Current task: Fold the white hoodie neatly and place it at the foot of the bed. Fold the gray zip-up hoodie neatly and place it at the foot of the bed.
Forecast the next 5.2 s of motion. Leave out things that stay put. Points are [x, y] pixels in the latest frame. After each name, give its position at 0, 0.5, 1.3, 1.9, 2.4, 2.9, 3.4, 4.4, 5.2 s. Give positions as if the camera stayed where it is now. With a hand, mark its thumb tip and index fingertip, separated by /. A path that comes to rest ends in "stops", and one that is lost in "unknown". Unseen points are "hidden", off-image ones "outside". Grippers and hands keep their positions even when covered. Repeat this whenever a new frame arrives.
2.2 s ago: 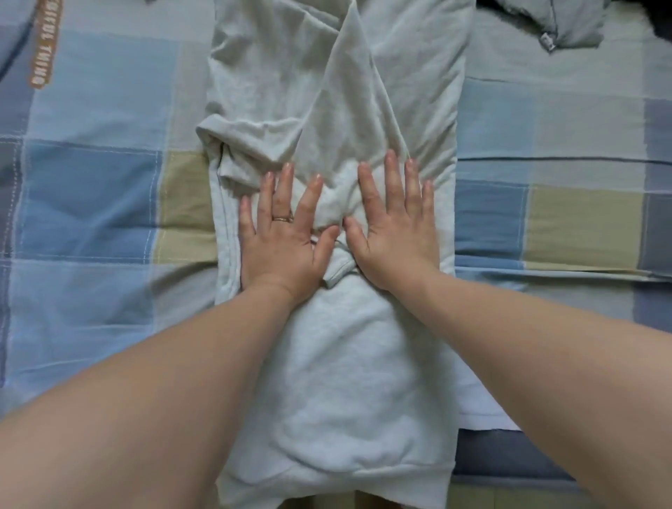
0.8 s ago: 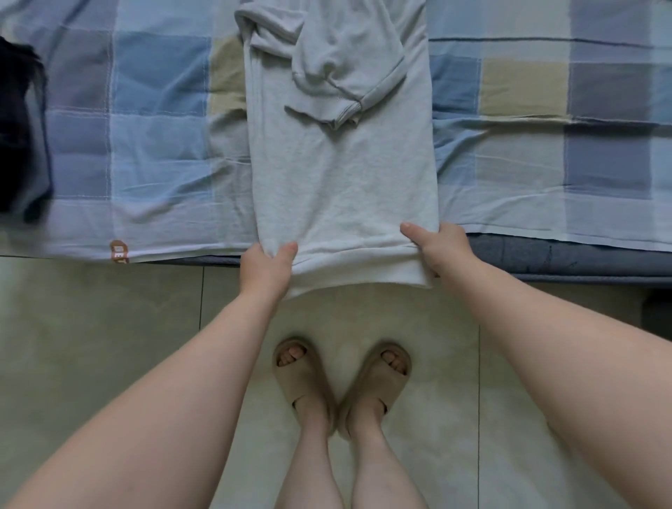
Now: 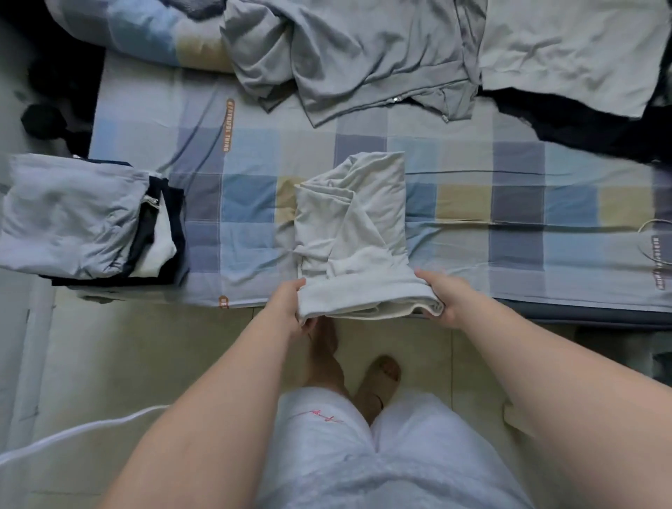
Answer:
white hoodie: [355, 236] [349, 199] [351, 204] [244, 219] [239, 231] [234, 239] [224, 206] stops
gray zip-up hoodie with striped sleeves: [383, 55] [383, 55] [383, 55] [383, 55] [383, 55] [383, 55] [383, 55] [383, 55] [370, 7]
left hand: [311, 283]/[318, 286] [307, 146]/[314, 149] [307, 204]/[305, 206] [199, 243]/[180, 242] [205, 279]/[206, 293] [203, 287]/[193, 303] [183, 134]/[174, 130] outside [374, 97]/[370, 70]
right hand: [407, 274]/[411, 282] [391, 149]/[388, 151] [379, 197]/[391, 195] [279, 212]/[286, 212] [261, 211]/[271, 209] [273, 216]/[286, 218] [276, 126]/[295, 108] [581, 14]/outside [404, 84]/[407, 61]

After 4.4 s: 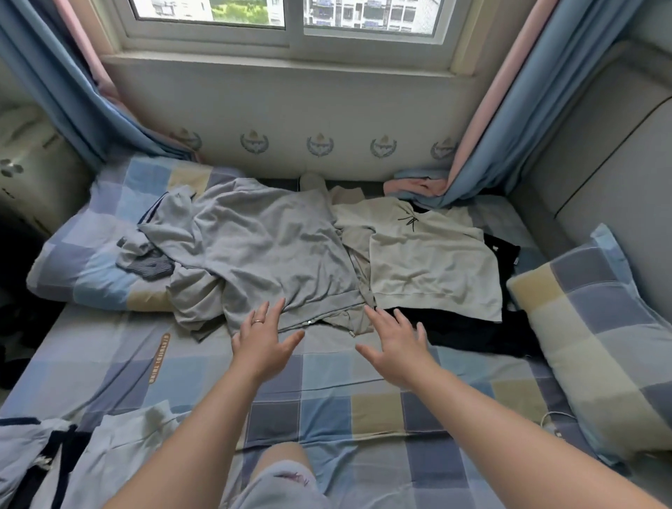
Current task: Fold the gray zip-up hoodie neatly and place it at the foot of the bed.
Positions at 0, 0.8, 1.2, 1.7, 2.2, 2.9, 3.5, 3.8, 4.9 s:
gray zip-up hoodie with striped sleeves: [281, 250] [291, 266] [291, 274] [274, 255] [282, 303] [264, 385] [261, 359] [289, 353] [386, 394]
left hand: [300, 327]/[281, 297] [292, 323]/[290, 302] [286, 320]/[290, 309] [283, 298]/[281, 306] [306, 321]/[304, 336] [92, 205]/[63, 260] [79, 215]/[80, 260] [124, 114]/[150, 168] [380, 263]/[366, 284]
right hand: [356, 338]/[366, 301] [315, 312]/[316, 295] [313, 310]/[312, 302] [296, 323]/[301, 297] [306, 339]/[296, 326] [187, 277]/[177, 307] [84, 149]/[74, 193] [272, 282]/[265, 277] [424, 330]/[418, 319]

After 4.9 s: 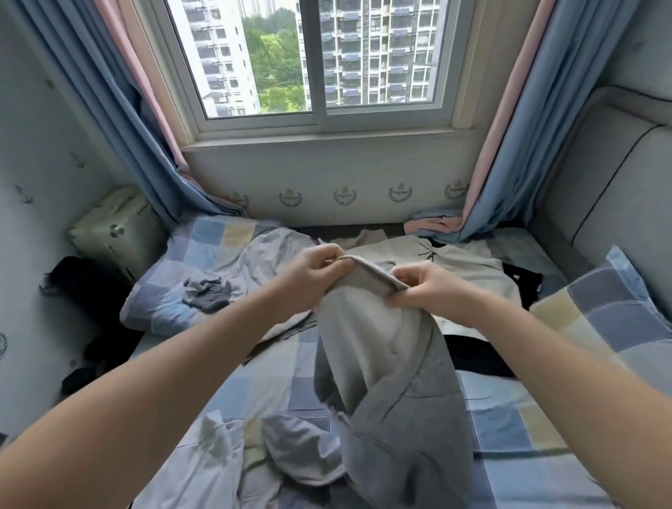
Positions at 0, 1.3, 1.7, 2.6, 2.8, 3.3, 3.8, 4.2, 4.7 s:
gray zip-up hoodie with striped sleeves: [394, 394] [388, 385] [383, 390] [405, 388] [416, 393] [406, 412] [401, 417] [395, 430] [389, 436]
left hand: [352, 262]/[344, 275] [376, 365]/[373, 365] [371, 298]/[369, 312] [379, 336]/[379, 343] [380, 324]/[374, 316] [368, 302]/[353, 324] [336, 299]/[334, 334] [333, 321]/[338, 346] [326, 317]/[327, 332]
right hand: [387, 307]/[385, 302] [452, 278]/[440, 284] [431, 296]/[432, 274] [413, 316]/[408, 325] [422, 305]/[411, 311] [397, 341]/[402, 353] [394, 352]/[414, 364] [388, 368]/[411, 379] [379, 368]/[401, 384]

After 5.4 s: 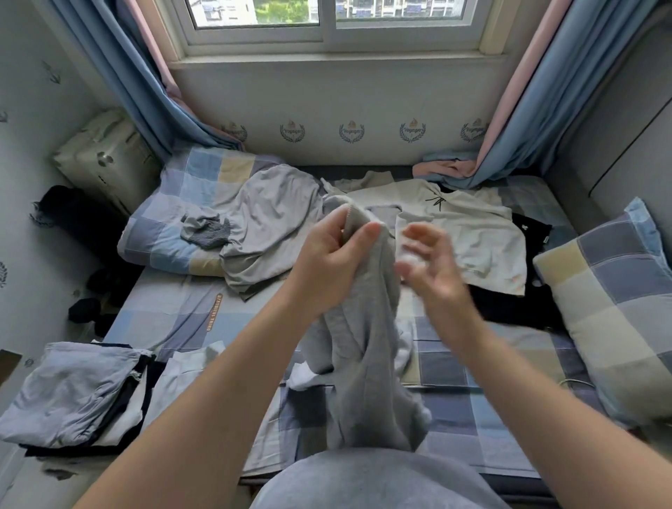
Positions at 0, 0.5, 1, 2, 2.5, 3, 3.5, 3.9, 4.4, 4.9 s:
gray zip-up hoodie with striped sleeves: [362, 336] [355, 333] [409, 367] [414, 348] [381, 315] [359, 323] [358, 338] [417, 330] [336, 307] [251, 309]
left hand: [377, 221]/[360, 245] [292, 199]/[286, 216] [377, 292]/[381, 293] [404, 288]/[385, 282] [363, 230]/[356, 252] [306, 188]/[315, 210] [316, 240]/[276, 213] [350, 235]/[340, 258] [295, 213]/[298, 228] [303, 228]/[300, 212]
right hand: [389, 264]/[403, 231] [396, 306]/[397, 316] [423, 249]/[408, 263] [417, 234]/[407, 248] [432, 234]/[436, 215] [379, 319]/[386, 306] [390, 290]/[401, 298] [413, 247]/[408, 220] [410, 215]/[402, 225] [304, 189]/[295, 188]

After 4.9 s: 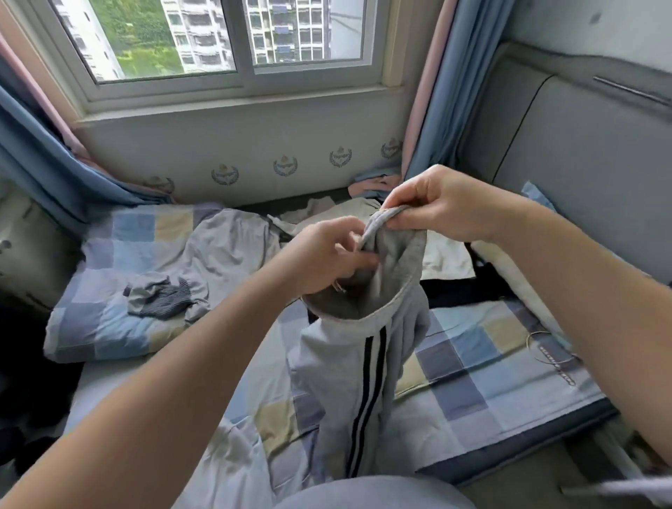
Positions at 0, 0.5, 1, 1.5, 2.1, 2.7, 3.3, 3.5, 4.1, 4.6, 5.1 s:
gray zip-up hoodie with striped sleeves: [357, 352] [324, 373] [361, 385] [491, 482] outside outside outside outside [420, 343] [346, 325] [345, 338]
left hand: [378, 260]/[374, 246] [288, 256]/[291, 260] [310, 289]/[306, 302] [358, 356]/[366, 346] [658, 422]/outside outside/[616, 484] outside outside [320, 282]/[318, 297] [323, 336]/[313, 325] [335, 447]/[335, 421]
right hand: [383, 224]/[375, 225] [401, 331]/[391, 332] [374, 257]/[375, 263] [558, 305]/[559, 320] outside outside outside outside [466, 257]/[470, 262] [381, 312]/[386, 298] [426, 421]/[414, 386]

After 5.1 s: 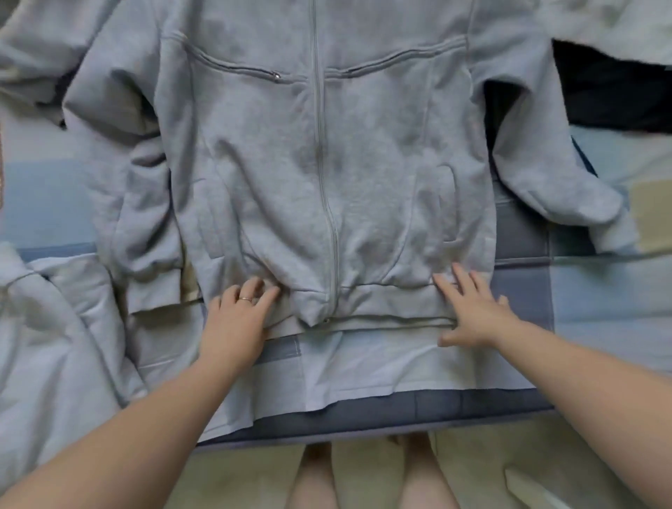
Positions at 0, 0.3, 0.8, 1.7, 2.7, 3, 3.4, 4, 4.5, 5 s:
gray zip-up hoodie with striped sleeves: [326, 147] [330, 166] [352, 201] [352, 215] [361, 199] [373, 195] [456, 185] [517, 132] [422, 100] [425, 90]
left hand: [259, 340]/[271, 297] [239, 318]/[249, 307] [245, 390]/[256, 373] [240, 390]/[249, 381] [424, 316]/[419, 287] [517, 265]/[514, 224] [534, 248]/[523, 210] [634, 146]/[625, 126] [580, 98]/[586, 89] [626, 61]/[631, 61]
right hand: [436, 340]/[435, 272] [454, 308]/[454, 297] [483, 337]/[493, 331] [503, 357]/[525, 364] [585, 280]/[593, 258] [591, 221]/[622, 209] outside outside [634, 127]/[635, 110] [637, 92]/[648, 67]

